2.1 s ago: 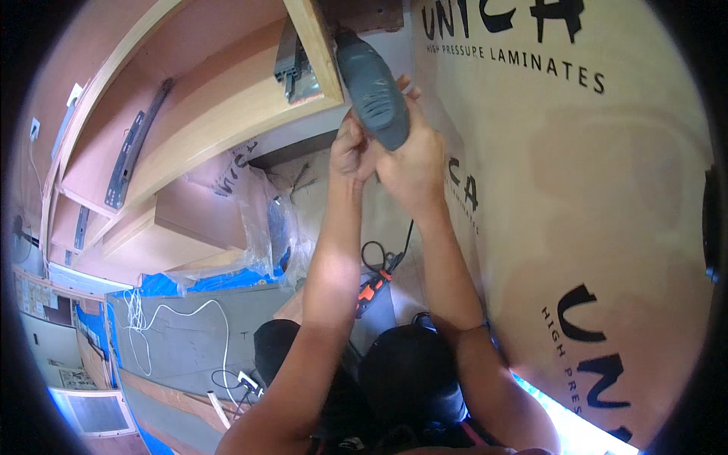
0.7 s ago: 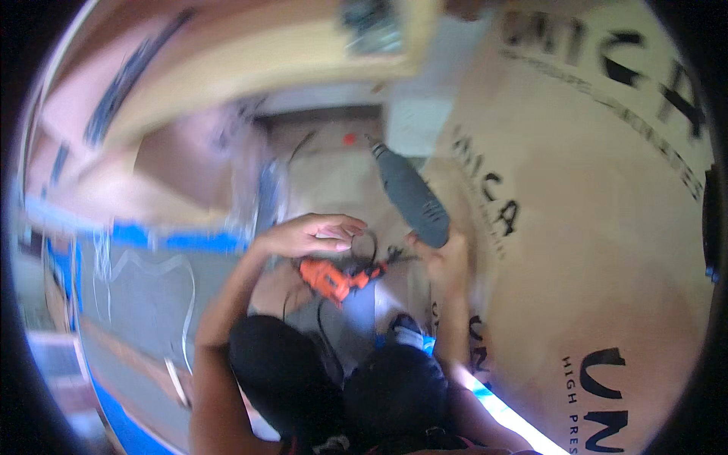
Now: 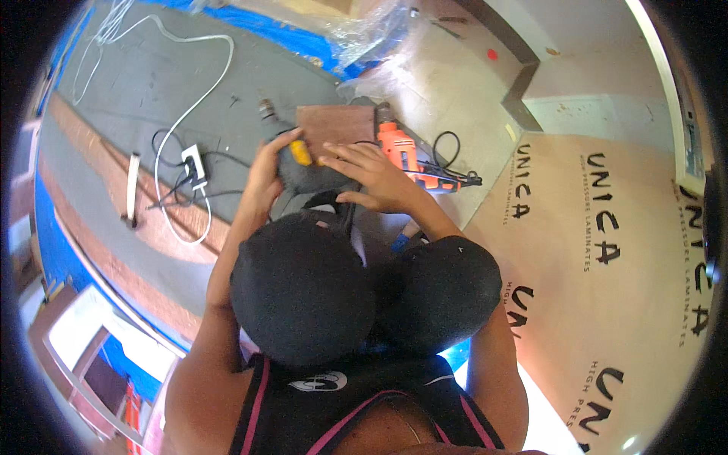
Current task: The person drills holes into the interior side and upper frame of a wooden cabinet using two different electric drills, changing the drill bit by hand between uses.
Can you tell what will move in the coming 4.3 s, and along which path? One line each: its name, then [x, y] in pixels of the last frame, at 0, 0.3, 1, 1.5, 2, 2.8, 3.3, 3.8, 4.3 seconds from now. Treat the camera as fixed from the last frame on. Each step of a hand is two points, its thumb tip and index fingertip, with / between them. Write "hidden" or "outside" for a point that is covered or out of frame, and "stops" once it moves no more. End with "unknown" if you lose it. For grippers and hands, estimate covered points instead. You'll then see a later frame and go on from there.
gray electric drill with yellow trigger: [296, 159] [235, 162] [246, 148] [257, 114] hidden hidden hidden hidden hidden
orange electric drill: [398, 148] [398, 148] [387, 169] [397, 161] [500, 192] [679, 229] [683, 230] stops
left hand: [292, 130]/[305, 130] [224, 142]/[247, 118] [258, 144]/[251, 119] [262, 113]/[251, 95] [532, 169]/[521, 189] [692, 203]/[678, 210] [697, 206]/[681, 207] [697, 200]/[681, 207] [697, 190]/[684, 204]
right hand: [352, 185]/[338, 150] [428, 188]/[431, 175] [341, 209]/[383, 187] [361, 187]/[388, 183] [449, 227]/[481, 205] [640, 223]/[656, 223] [646, 223]/[660, 224] [652, 230]/[667, 231] [655, 229]/[671, 228]

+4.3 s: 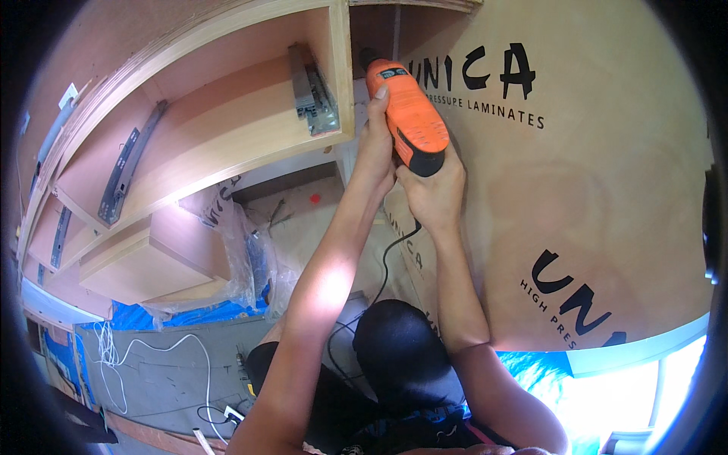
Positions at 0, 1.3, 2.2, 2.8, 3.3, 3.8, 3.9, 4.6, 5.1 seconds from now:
orange electric drill: [407, 114] [399, 97] [400, 98] [404, 95] [407, 95] [405, 110] [402, 113] [392, 119] [398, 113]
left hand: [379, 89]/[413, 97] [389, 74]/[408, 80] [390, 73]/[409, 77] [389, 71]/[412, 77] [393, 68]/[414, 73] [389, 72]/[411, 81] [384, 75]/[405, 85] [376, 87]/[399, 94] [387, 80]/[409, 93]
right hand: [408, 165]/[424, 129] [404, 144]/[425, 106] [407, 142]/[431, 103] [409, 142]/[427, 100] [411, 140]/[429, 99] [408, 150]/[438, 102] [399, 153]/[429, 105] [396, 152]/[422, 107] [392, 152]/[429, 103]

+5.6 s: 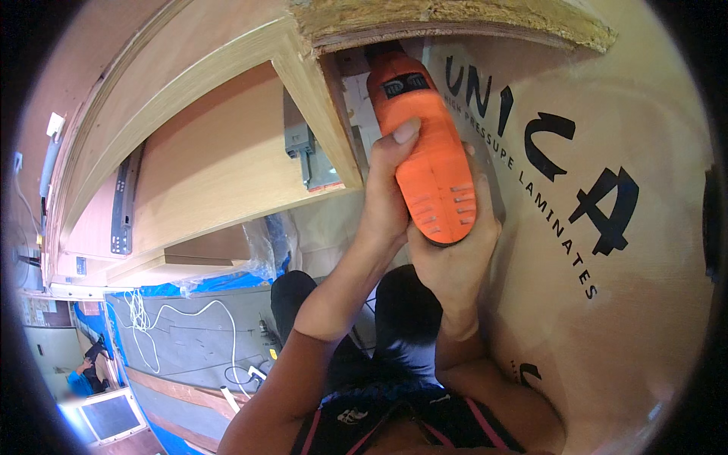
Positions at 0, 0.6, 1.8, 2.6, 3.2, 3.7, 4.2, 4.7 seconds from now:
orange electric drill: [422, 148] [426, 144] [423, 140] [425, 135] [422, 134] [423, 130] stops
left hand: [405, 122]/[441, 120] [409, 123]/[442, 119] [408, 115]/[439, 114] [409, 112]/[441, 114] [403, 107]/[439, 109] [402, 103]/[439, 104] stops
right hand: [411, 209]/[463, 145] [415, 202]/[463, 142] [412, 196]/[459, 141] [417, 192]/[456, 140] unknown

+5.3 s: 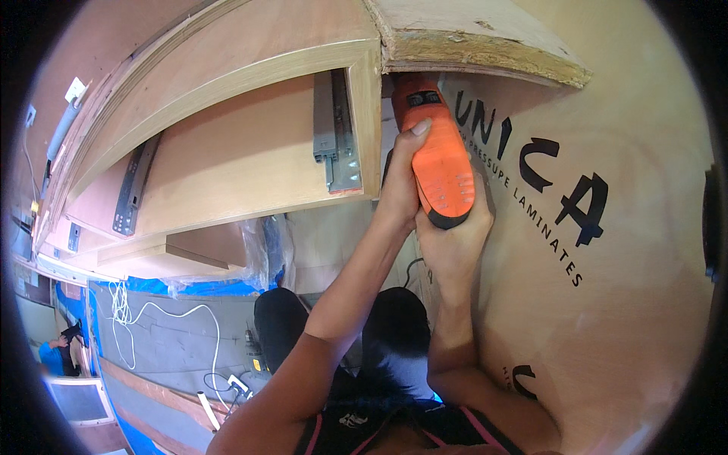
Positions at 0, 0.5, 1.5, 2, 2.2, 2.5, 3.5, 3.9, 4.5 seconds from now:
gray electric drill with yellow trigger: [256, 356] [256, 356] [256, 356] [256, 356] [256, 356] [256, 356] [264, 355] [258, 350] [301, 294]
orange electric drill: [433, 148] [431, 154] [382, 312] [276, 345] [244, 366] [240, 385] [243, 417] [247, 400] [251, 377]
left hand: [419, 118]/[446, 129] [421, 128]/[444, 131] [389, 325]/[393, 283] [288, 341]/[295, 320] [240, 362]/[259, 338] [233, 389]/[250, 366] [251, 420]/[251, 398] [255, 388]/[257, 380] [257, 366]/[258, 362]
right hand: [427, 196]/[460, 151] [425, 198]/[460, 158] [388, 334]/[393, 299] [388, 322]/[386, 309] [374, 321]/[370, 314] [322, 329]/[316, 324] [296, 353]/[280, 340] [288, 350]/[269, 332] [338, 307]/[332, 284]

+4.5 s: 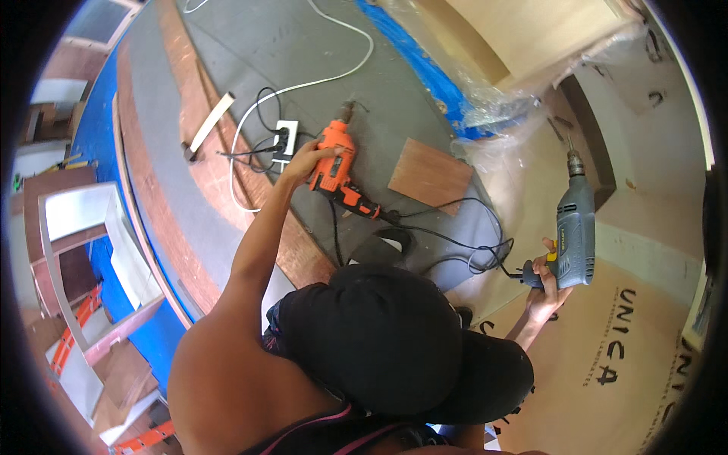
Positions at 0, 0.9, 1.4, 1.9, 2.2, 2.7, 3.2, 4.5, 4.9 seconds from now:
gray electric drill with yellow trigger: [574, 230] [590, 326] [601, 339] [604, 351] [613, 360] [615, 413] [607, 408] [596, 412] [631, 430]
small screw: hidden hidden hidden hidden hidden hidden [682, 338] [678, 364] hidden
left hand: [341, 149]/[340, 144] [377, 111]/[373, 110] [377, 110]/[381, 110] [436, 104]/[439, 95] [489, 208]/[493, 209] [643, 217]/[647, 197] [686, 310]/[701, 274] unknown
right hand: [542, 263]/[559, 239] [555, 337]/[557, 319] [575, 309]/[574, 287] [576, 334]/[576, 311] [571, 353]/[574, 329] [558, 379]/[571, 356] [542, 373]/[558, 348] [530, 369]/[547, 360] [588, 374]/[600, 377]

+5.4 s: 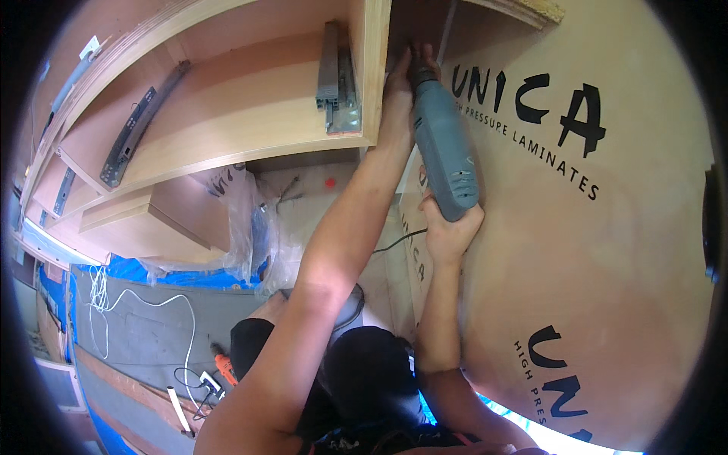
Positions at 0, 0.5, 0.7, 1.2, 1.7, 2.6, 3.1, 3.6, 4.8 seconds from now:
gray electric drill with yellow trigger: [444, 146] [445, 142] [445, 143] [443, 138] [440, 133] [442, 121] [433, 110] [432, 101] [428, 105]
left hand: [404, 50]/[413, 45] [406, 46]/[411, 38] [406, 48]/[412, 42] [402, 46]/[409, 42] [398, 118]/[453, 114] [418, 101]/[459, 117] [413, 91]/[456, 105] [411, 83]/[451, 99] [409, 86]/[452, 101]
right hand: [428, 194]/[434, 188] [428, 191]/[433, 184] [428, 192]/[434, 185] [429, 188]/[438, 180] [432, 181]/[443, 165] [435, 171]/[447, 154] [430, 160]/[443, 143] [429, 152]/[442, 133] [430, 152]/[443, 130]

